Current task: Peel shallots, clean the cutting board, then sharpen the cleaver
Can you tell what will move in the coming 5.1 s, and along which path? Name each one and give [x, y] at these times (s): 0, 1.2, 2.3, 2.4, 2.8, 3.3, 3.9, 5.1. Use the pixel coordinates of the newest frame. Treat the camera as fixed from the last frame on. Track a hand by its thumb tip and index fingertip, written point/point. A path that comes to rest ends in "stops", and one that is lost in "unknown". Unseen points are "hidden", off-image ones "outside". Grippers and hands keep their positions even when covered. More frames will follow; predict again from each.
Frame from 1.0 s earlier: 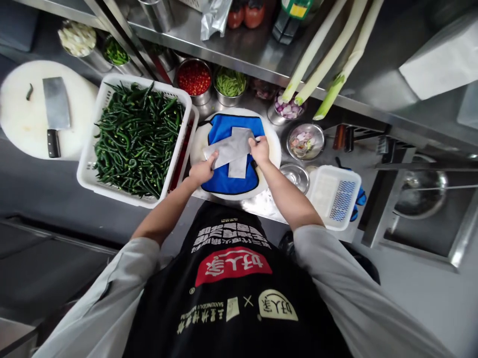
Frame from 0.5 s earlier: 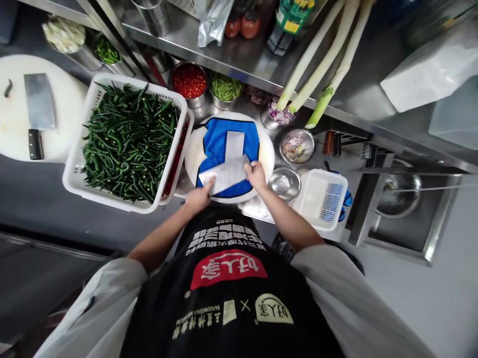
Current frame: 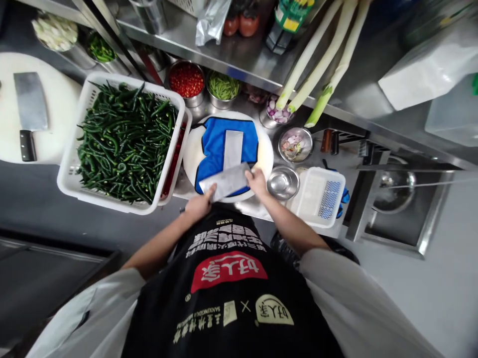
steel cleaver with black handle: [228, 181] [225, 158] [226, 163] [226, 154] [227, 159] [226, 186] [225, 150] [226, 156]
left hand: [208, 197]/[212, 177] [205, 188]/[208, 168] [206, 190]/[210, 170] [206, 188]/[210, 168] [206, 190]/[210, 170] [206, 198]/[209, 177] [206, 187]/[208, 166] [205, 189]/[209, 168]
right hand: [244, 161]/[248, 163] [243, 154]/[247, 155] [244, 156]/[249, 158] [244, 155]/[249, 157] [245, 158]/[250, 159] [242, 162]/[248, 162] [244, 153]/[249, 153] [243, 153]/[248, 155]

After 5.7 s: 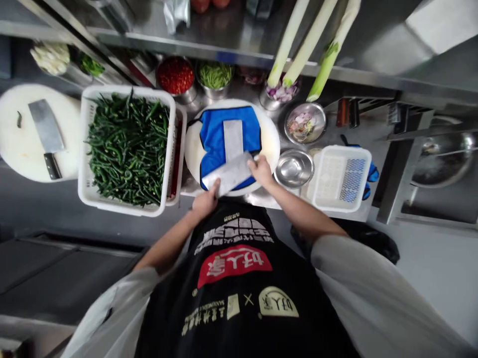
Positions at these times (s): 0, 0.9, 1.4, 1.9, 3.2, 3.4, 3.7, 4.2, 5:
steel cleaver with black handle: [231, 174] [228, 146] [230, 145] [231, 174] [227, 160] [230, 177] [227, 149] [233, 179] [233, 177]
left hand: [213, 191]/[214, 171] [212, 171]/[212, 151] [212, 179]/[212, 160] [214, 190]/[213, 171] [210, 190]/[210, 171] [210, 196]/[211, 177] [210, 186]/[210, 165] [213, 196]/[215, 177] [213, 189]/[216, 171]

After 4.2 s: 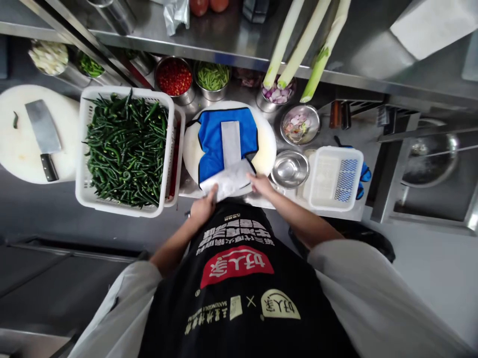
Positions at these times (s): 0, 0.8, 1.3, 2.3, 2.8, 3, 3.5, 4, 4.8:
steel cleaver with black handle: [231, 179] [231, 177] [231, 163] [230, 171] [229, 162] [229, 162] [230, 174] [228, 146] [235, 152]
left hand: [211, 196]/[212, 177] [210, 189]/[214, 171] [211, 184]/[214, 165] [211, 188]/[213, 170] [210, 188]/[211, 169] [209, 186]/[211, 168] [210, 190]/[213, 173] [208, 175]/[210, 155] [248, 176]/[248, 183]

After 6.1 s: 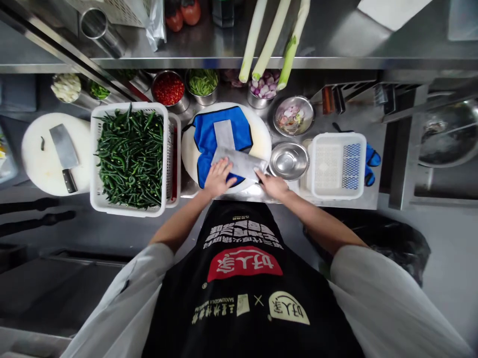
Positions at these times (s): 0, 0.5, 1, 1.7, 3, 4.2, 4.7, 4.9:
steel cleaver with black handle: [243, 165] [237, 149] [239, 163] [233, 146] [241, 170] [240, 170] [242, 173] [235, 153]
left hand: [234, 180]/[231, 165] [232, 169]/[228, 154] [233, 178]/[230, 161] [230, 171]/[224, 154] [233, 182]/[229, 166] [233, 181]/[229, 164] [234, 183]/[231, 167] [231, 173]/[228, 157]
right hand: [259, 186]/[255, 171] [256, 176]/[253, 159] [259, 183]/[254, 167] [255, 174]/[251, 158] [260, 186]/[253, 172] [257, 187]/[252, 171] [258, 189]/[254, 174] [255, 181]/[253, 164]

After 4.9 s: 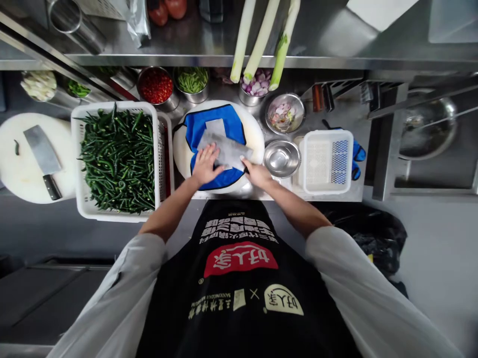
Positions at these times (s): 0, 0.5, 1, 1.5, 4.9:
steel cleaver with black handle: [228, 152] [236, 178] [235, 165] [246, 174] outside
left hand: [225, 173]/[221, 156] [228, 184]/[224, 168] [228, 181]/[225, 166] [221, 195]/[225, 188] unknown
right hand: [249, 179]/[246, 163] [253, 189]/[247, 174] [253, 185]/[247, 171] [263, 204]/[260, 190] outside

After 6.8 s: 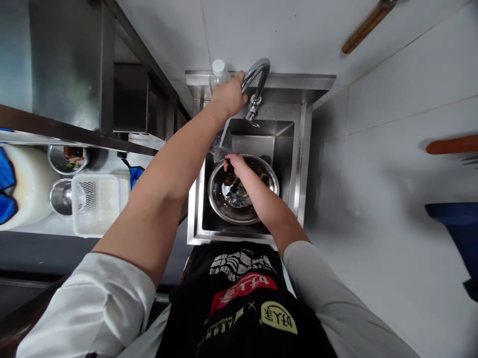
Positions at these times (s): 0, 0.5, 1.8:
steel cleaver with black handle: [223, 155] [234, 147] [235, 151]
right hand: [226, 158]/[226, 157] [235, 160]/[234, 152] [252, 165]/[248, 158]

